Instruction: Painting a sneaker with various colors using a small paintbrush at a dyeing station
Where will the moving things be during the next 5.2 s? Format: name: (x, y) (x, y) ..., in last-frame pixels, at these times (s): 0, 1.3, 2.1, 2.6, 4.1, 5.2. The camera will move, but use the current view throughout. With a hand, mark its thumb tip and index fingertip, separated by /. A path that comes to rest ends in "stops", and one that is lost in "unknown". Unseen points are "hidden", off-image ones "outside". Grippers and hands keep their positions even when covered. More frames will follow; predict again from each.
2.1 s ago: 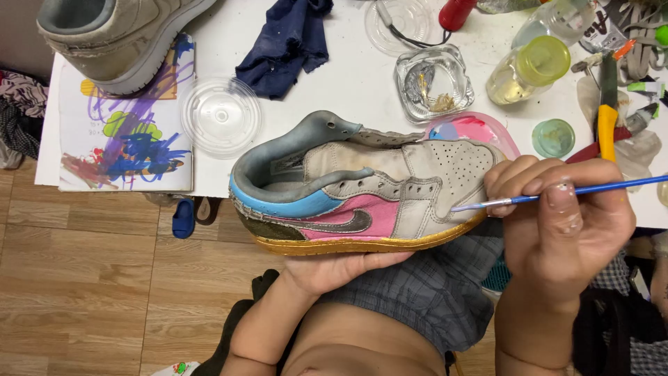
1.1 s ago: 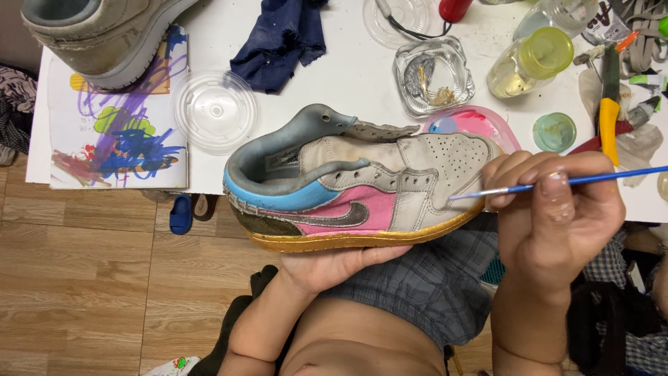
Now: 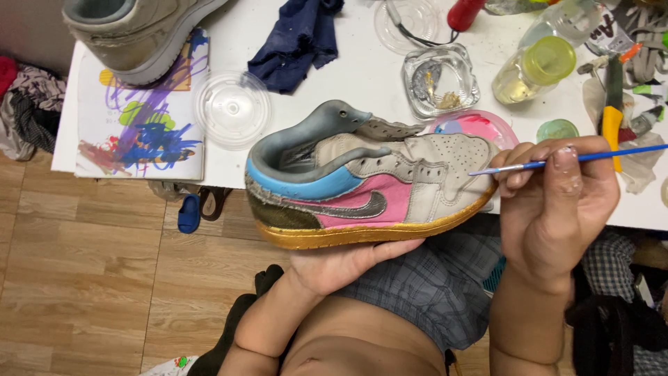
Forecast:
sneaker painted pink, blue and gold: (372, 184) (364, 197) (359, 190) (354, 190) (359, 195) (361, 195)
small blue paintbrush: (569, 160) (586, 154) (593, 169) (587, 177) (527, 193) (522, 220)
left hand: (321, 167)/(395, 158) (362, 197)/(378, 168) (323, 168)/(383, 157) (318, 170)/(378, 166) (323, 182)/(389, 183) (332, 179)/(394, 182)
right hand: (562, 149)/(552, 162) (554, 146)/(561, 152) (543, 158)/(556, 196) (563, 168)/(549, 192) (464, 209)/(452, 211) (474, 219)/(456, 228)

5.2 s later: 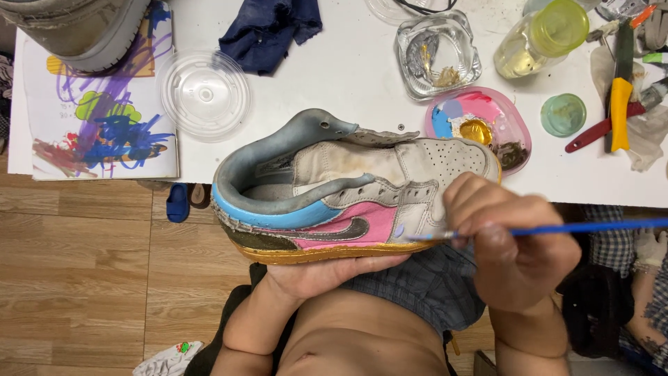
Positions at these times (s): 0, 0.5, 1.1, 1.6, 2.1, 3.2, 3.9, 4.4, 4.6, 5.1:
small blue paintbrush: (541, 230) (533, 259) (531, 258) (538, 255) (538, 274) (537, 263) (538, 271) (534, 263) (526, 280) (530, 286)
left hand: (320, 175)/(389, 176) (323, 180)/(387, 181) (339, 184)/(393, 183) (341, 188)/(385, 181) (348, 191)/(389, 188) (332, 184)/(389, 185) (325, 176)/(389, 179) (325, 177)/(392, 179) (319, 173)/(386, 172) (328, 175)/(392, 173)
right hand: (484, 229)/(462, 235) (474, 243)/(462, 242) (477, 251)/(458, 248) (484, 235)/(470, 238) (507, 259)/(456, 270) (465, 241)/(451, 236) (459, 252)/(440, 250) (479, 246)/(451, 243) (455, 255)/(432, 253) (476, 270)/(452, 275)

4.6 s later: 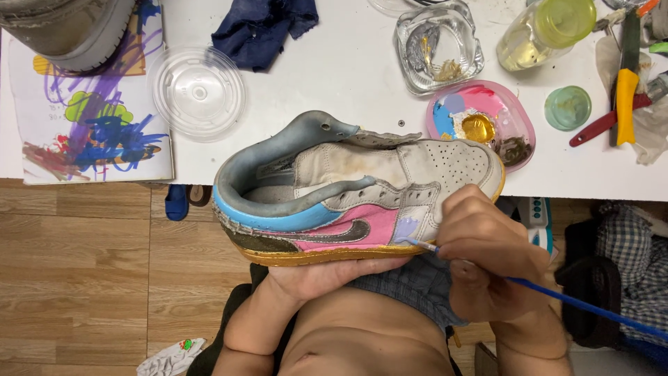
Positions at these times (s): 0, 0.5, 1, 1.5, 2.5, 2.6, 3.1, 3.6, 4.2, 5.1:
small blue paintbrush: (535, 287) (540, 294) (520, 310) (521, 312) (536, 292) (542, 279) (539, 282) (535, 277) (525, 299) (519, 313)
right hand: (460, 261)/(436, 257) (483, 277)/(456, 280) (461, 275)/(442, 274) (465, 289)/(444, 274) (466, 266)/(444, 267) (506, 269)/(457, 258) (489, 265)/(456, 262) (470, 259)/(450, 259) (458, 280)/(437, 267) (458, 293)/(441, 278)

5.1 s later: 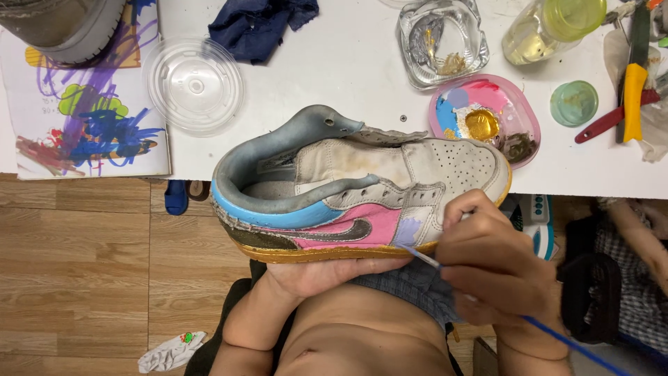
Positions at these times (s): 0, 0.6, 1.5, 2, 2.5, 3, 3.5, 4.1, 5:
small blue paintbrush: (524, 316) (556, 302) (564, 296) (571, 265) (570, 269) (525, 316) (558, 293) (555, 282) (545, 286)
left hand: (313, 173)/(383, 172) (326, 172)/(399, 179) (330, 174)/(401, 181) (314, 164)/(395, 166) (331, 173)/(395, 172) (336, 181)/(397, 186) (337, 178)/(396, 181) (337, 180)/(395, 178) (329, 171)/(387, 171)
right hand: (460, 295)/(443, 278) (497, 289)/(471, 272) (495, 267)/(469, 270) (510, 240)/(496, 240) (505, 252)/(485, 249) (468, 269)/(455, 256) (490, 268)/(463, 252) (488, 262)/(461, 248) (455, 257)/(444, 252)

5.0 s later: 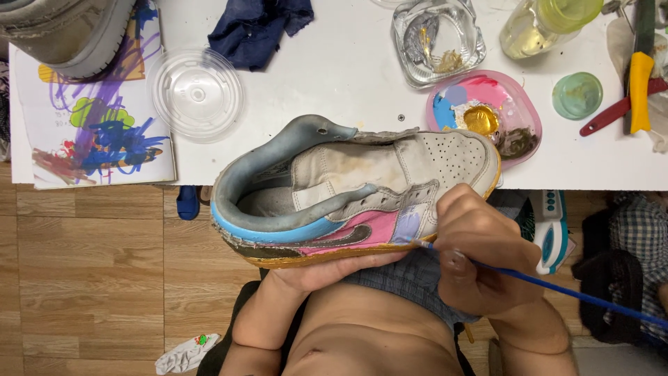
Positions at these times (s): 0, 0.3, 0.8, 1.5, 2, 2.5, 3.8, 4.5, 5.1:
sneaker painted pink, blue and gold: (354, 192) (355, 192) (354, 193) (355, 195) (357, 197) (355, 200) (372, 179) (502, 221) (453, 305)
small blue paintbrush: (538, 281) (535, 274) (535, 299) (539, 299) (547, 285) (550, 292) (660, 282) outside (667, 243)
left hand: (326, 172)/(384, 170) (320, 171)/(379, 166) (318, 169)/(386, 169) (335, 181)/(387, 180) (344, 193)/(389, 188) (342, 196)/(382, 191) (317, 162)/(396, 160) (387, 238)/(382, 185) outside/(390, 320)
right hand: (447, 253)/(437, 249) (455, 254)/(446, 250) (446, 258)/(437, 252) (465, 267)/(446, 262) (468, 245)/(458, 248) (468, 251)/(460, 259) (637, 260)/(623, 231) outside (605, 270)/(578, 127)

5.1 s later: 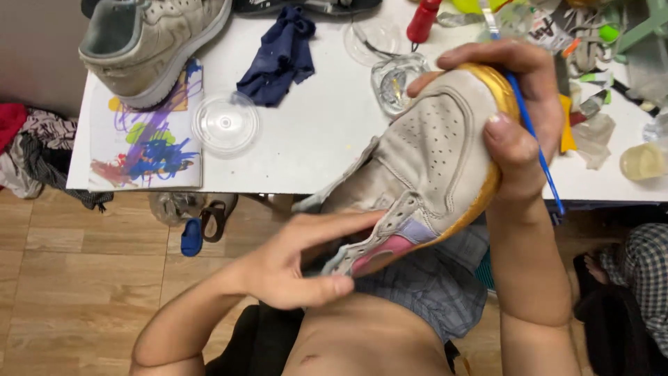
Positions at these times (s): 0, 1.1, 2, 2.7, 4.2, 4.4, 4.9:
sneaker painted pink, blue and gold: (415, 180) (377, 236) (375, 207) (393, 197) (408, 195) stops
small blue paintbrush: (524, 113) (617, 83) (512, 65) (571, 51) (497, 235) (490, 246) (498, 235)
left hand: (347, 284)/(377, 217) (339, 301)/(353, 236) (338, 277)/(347, 214) (354, 263)/(371, 199) (358, 271)/(386, 214) stops
right hand: (489, 124)/(482, 59) (596, 74)/(567, 70) (475, 76)/(471, 83) (569, 40)/(561, 48) (456, 231)/(438, 228) (448, 233)/(431, 232) (459, 229)/(438, 229)

